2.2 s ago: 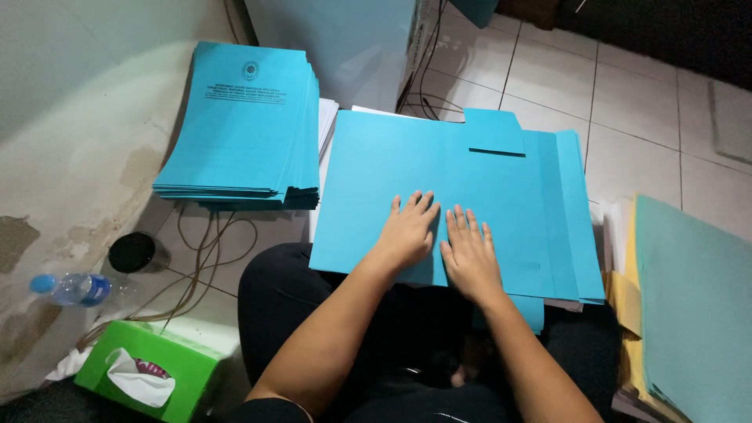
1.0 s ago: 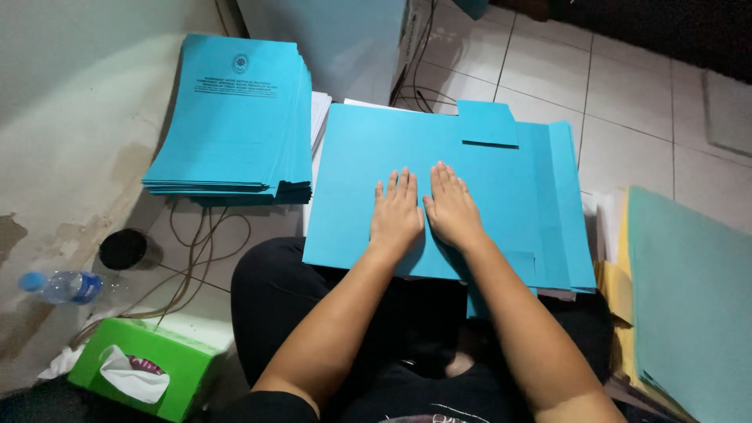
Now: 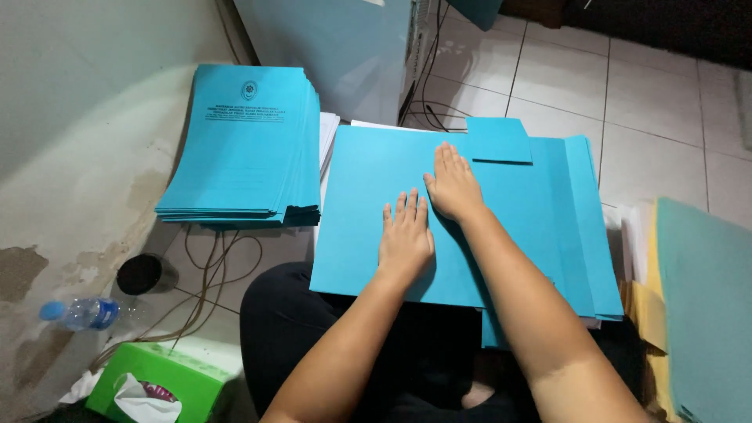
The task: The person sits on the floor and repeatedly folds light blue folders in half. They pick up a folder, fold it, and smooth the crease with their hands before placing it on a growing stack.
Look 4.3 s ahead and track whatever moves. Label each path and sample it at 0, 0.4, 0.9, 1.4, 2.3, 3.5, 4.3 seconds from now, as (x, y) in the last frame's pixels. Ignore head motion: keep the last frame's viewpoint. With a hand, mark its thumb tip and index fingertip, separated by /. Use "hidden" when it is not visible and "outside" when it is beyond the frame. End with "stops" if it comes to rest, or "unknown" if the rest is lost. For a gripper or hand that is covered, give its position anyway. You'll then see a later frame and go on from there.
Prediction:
left hand: (425, 229)/(423, 199) (448, 236)/(425, 204) (458, 242)/(425, 205) (458, 243)/(425, 204) (456, 242)/(432, 202) (465, 235)/(454, 202) (467, 235)/(455, 202)
right hand: (425, 175)/(439, 150) (466, 260)/(465, 233) (505, 298)/(512, 306) (467, 267)/(473, 252) (525, 253)/(562, 235) (535, 231)/(565, 210) (529, 160)/(549, 140)

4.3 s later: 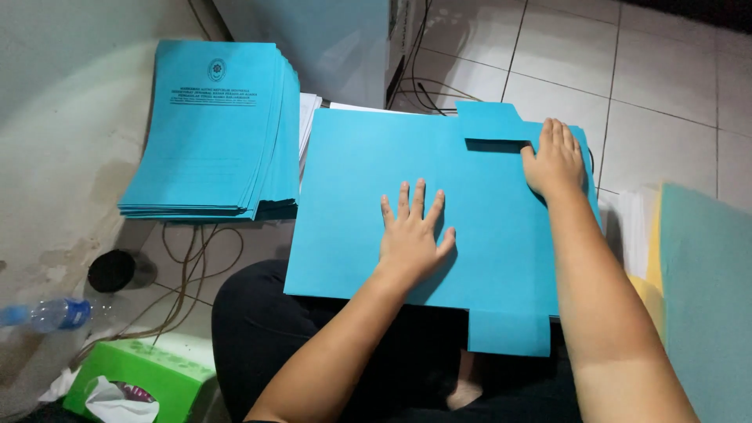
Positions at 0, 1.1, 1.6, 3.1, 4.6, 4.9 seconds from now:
left hand: (452, 231)/(441, 194) (452, 229)/(438, 194) (452, 227)/(437, 192) (471, 208)/(454, 178) (326, 171)/(314, 158) (330, 177)/(318, 166)
right hand: (525, 145)/(548, 123) (464, 175)/(487, 151) (463, 140)/(483, 119) (532, 218)/(564, 193) (584, 216)/(614, 203) (590, 219)/(600, 213)

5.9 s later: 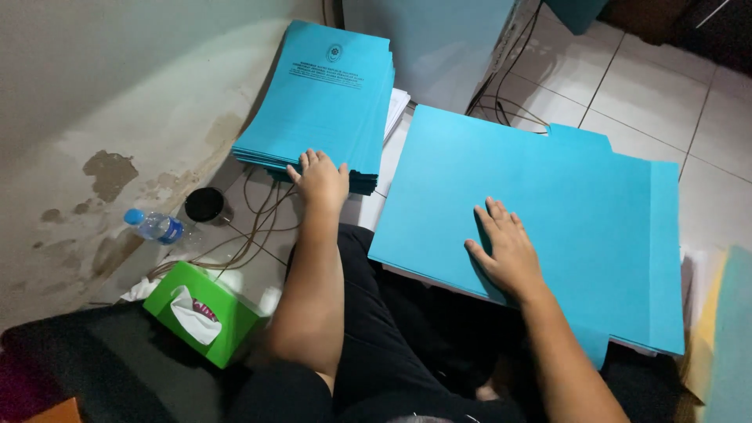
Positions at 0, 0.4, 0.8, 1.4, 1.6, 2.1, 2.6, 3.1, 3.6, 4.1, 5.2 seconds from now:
light blue folder: (317, 94) (317, 94) (317, 94) (320, 97) (321, 96) (545, 192) (598, 227) (594, 232) (593, 232) (590, 234) (606, 228)
left hand: (344, 165)/(319, 155) (343, 170)/(348, 178) (349, 168)/(338, 165) (343, 170)/(338, 170) (340, 136)/(339, 134) (591, 319)/(585, 310) (516, 246)/(522, 221) (520, 258)/(526, 217) (519, 264)/(524, 218) (516, 265)/(521, 220) (513, 247)/(521, 225)
right hand: (466, 241)/(476, 209) (465, 240)/(476, 209) (467, 241)/(477, 209) (468, 240)/(479, 209) (468, 241)/(479, 209) (588, 235)/(595, 206) (654, 266)/(672, 242) (650, 271)/(670, 245) (648, 271)/(668, 246) (638, 276)/(671, 249) (611, 281)/(587, 250)

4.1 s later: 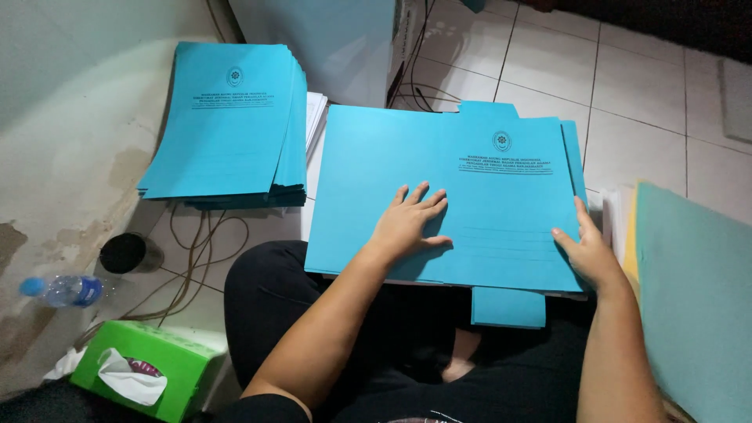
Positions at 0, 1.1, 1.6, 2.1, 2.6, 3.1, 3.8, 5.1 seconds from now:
light blue folder: (510, 199) (521, 190) (448, 198) stops
left hand: (449, 243)/(446, 200) (445, 226)/(448, 203) (358, 180)/(369, 161) (437, 218)/(445, 185) (449, 221)/(447, 191) (455, 230)/(450, 196) stops
right hand: (555, 230)/(579, 198) (533, 240)/(510, 215) (444, 228)/(442, 202) (449, 232)/(445, 208) (511, 219)/(527, 205) (525, 200)/(546, 176) (537, 224)/(550, 199) (535, 280)/(531, 260)

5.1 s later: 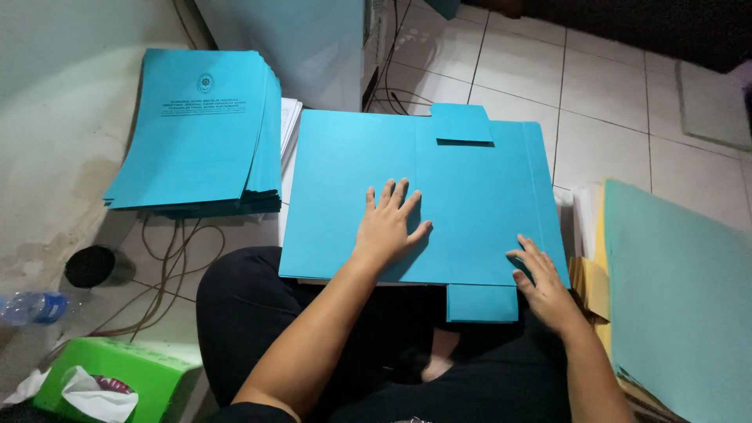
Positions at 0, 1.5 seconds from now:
right hand: (508, 272)/(504, 253) (429, 161)/(452, 141)

